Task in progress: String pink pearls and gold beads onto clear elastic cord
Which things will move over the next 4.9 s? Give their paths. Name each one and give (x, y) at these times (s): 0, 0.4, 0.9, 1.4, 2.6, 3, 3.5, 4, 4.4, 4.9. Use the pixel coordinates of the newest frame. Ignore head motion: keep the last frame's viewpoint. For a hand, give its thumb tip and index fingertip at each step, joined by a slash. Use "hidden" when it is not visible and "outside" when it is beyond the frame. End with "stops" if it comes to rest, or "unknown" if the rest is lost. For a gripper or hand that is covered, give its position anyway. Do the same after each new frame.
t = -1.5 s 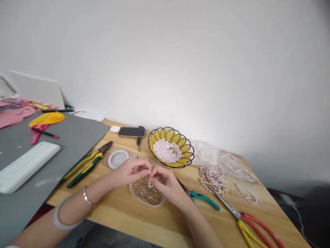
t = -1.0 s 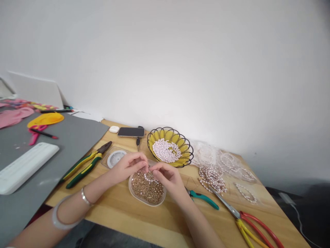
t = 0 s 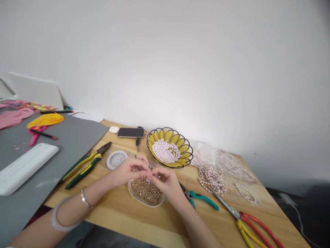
strand of pink pearls and gold beads on clear cord: (150, 180) (155, 180) (156, 175) (163, 181) (162, 190) (162, 190) (162, 190) (157, 179) (160, 177) (161, 178)
left hand: (150, 175)/(151, 177) (146, 172)/(149, 171) (149, 179)/(150, 184) (152, 171)/(153, 172) (152, 170)/(155, 166) (153, 170)/(156, 166) (153, 172)/(154, 171) (151, 166)/(152, 169) (145, 170)/(144, 174) (144, 174)/(142, 177)
right hand: (147, 176)/(148, 181) (154, 170)/(157, 175) (156, 165)/(159, 171) (160, 169)/(165, 176) (156, 181)/(163, 184) (155, 180)/(163, 184) (156, 177)/(162, 184) (160, 170)/(160, 177) (163, 167)/(162, 173) (163, 167)/(162, 173)

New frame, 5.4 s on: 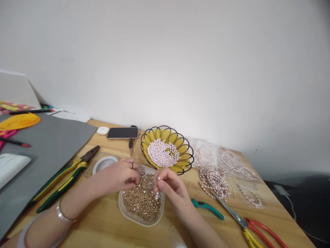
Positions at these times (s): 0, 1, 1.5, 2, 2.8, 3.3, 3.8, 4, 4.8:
strand of pink pearls and gold beads on clear cord: (157, 194) (156, 195) (156, 196) (156, 197) (156, 199) (162, 209) stops
left hand: (136, 183)/(136, 186) (136, 183)/(136, 188) (140, 181)/(137, 187) (140, 181)/(137, 185) (142, 182)/(142, 186) (145, 178)/(147, 181) (145, 180)/(147, 182) stops
right hand: (160, 180)/(159, 187) (158, 181)/(158, 188) (158, 181)/(158, 188) (158, 181)/(158, 189) (156, 183)/(158, 192) (154, 194)/(160, 200) (151, 194)/(158, 200) stops

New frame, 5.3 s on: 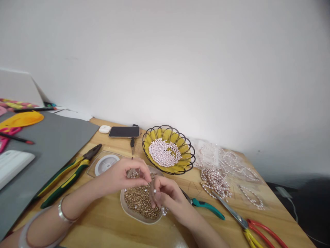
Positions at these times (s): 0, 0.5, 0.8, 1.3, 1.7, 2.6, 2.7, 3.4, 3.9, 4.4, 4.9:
strand of pink pearls and gold beads on clear cord: (162, 208) (162, 208) (162, 208) (159, 205) (157, 191) (156, 196) (156, 196) (156, 197) (158, 205) stops
left hand: (147, 183)/(149, 184) (147, 184)/(148, 184) (147, 186)/(149, 187) (147, 175)/(151, 174) (142, 167)/(142, 173) (141, 171)/(141, 175) (141, 171)/(141, 175) (144, 170)/(147, 172) (145, 171)/(148, 172) (146, 174)/(150, 175) (147, 176)/(151, 178)
right hand: (153, 193)/(159, 199) (153, 192)/(160, 198) (153, 193)/(160, 199) (153, 190)/(157, 197) (163, 182)/(161, 189) (159, 183)/(159, 191) (159, 183)/(158, 190) (158, 182)/(158, 190) (154, 190)/(158, 196) stops

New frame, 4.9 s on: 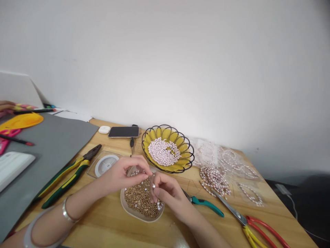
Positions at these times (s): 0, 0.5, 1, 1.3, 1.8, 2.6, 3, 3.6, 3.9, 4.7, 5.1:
strand of pink pearls and gold beads on clear cord: (158, 203) (158, 202) (158, 203) (157, 202) (155, 199) (155, 199) (155, 198) (153, 192) (155, 186) stops
left hand: (147, 175)/(151, 177) (147, 176)/(151, 179) (148, 176)/(150, 179) (148, 177)/(149, 166) (148, 176)/(148, 175) (147, 175)/(146, 175) (148, 176)/(148, 176) (145, 164)/(146, 167) (141, 170)/(141, 173) stops
right hand: (153, 189)/(158, 195) (152, 188)/(157, 194) (154, 188)/(157, 195) (153, 188)/(157, 195) (151, 186)/(155, 196) (151, 185)/(155, 195) (151, 186)/(154, 195) (152, 183)/(155, 191) (157, 178)/(157, 185) stops

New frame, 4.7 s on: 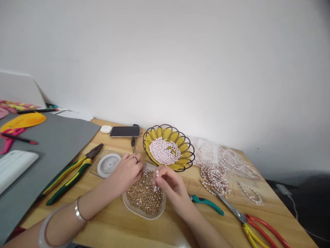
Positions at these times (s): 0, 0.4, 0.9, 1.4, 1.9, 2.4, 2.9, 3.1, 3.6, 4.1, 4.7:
strand of pink pearls and gold beads on clear cord: (156, 186) (156, 186) (156, 186) (156, 191) (157, 190) (156, 190) (159, 193) (164, 201) stops
left hand: (140, 168)/(140, 172) (141, 167)/(142, 171) (141, 165)/(142, 169) (145, 168)/(143, 172) (141, 169)/(142, 173) (141, 167)/(140, 170) (148, 171)/(147, 171) (148, 172)/(146, 170) (147, 173)/(146, 171) (147, 175)/(146, 172) (148, 177)/(148, 175)
right hand: (158, 177)/(158, 184) (158, 177)/(158, 184) (158, 176)/(159, 183) (157, 178)/(158, 185) (157, 177)/(158, 185) (157, 177)/(158, 185) (157, 179)/(159, 187) (157, 186)/(162, 193) (155, 186)/(161, 194) stops

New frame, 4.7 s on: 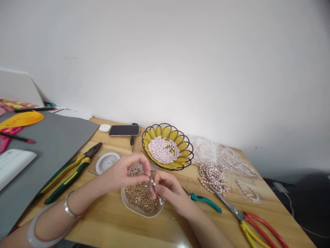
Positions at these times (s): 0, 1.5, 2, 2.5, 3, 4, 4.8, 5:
strand of pink pearls and gold beads on clear cord: (160, 198) (157, 187) (157, 188) (162, 185) (162, 187) (163, 197) stops
left hand: (147, 175)/(147, 173) (140, 169)/(143, 167) (142, 168)/(146, 169) (144, 175)/(149, 179) (145, 171)/(151, 172) (148, 170)/(153, 159) stops
right hand: (153, 185)/(158, 193) (158, 176)/(158, 184) (156, 175)/(157, 184) (161, 171)/(163, 181) (161, 171)/(162, 181) (154, 180)/(160, 189) stops

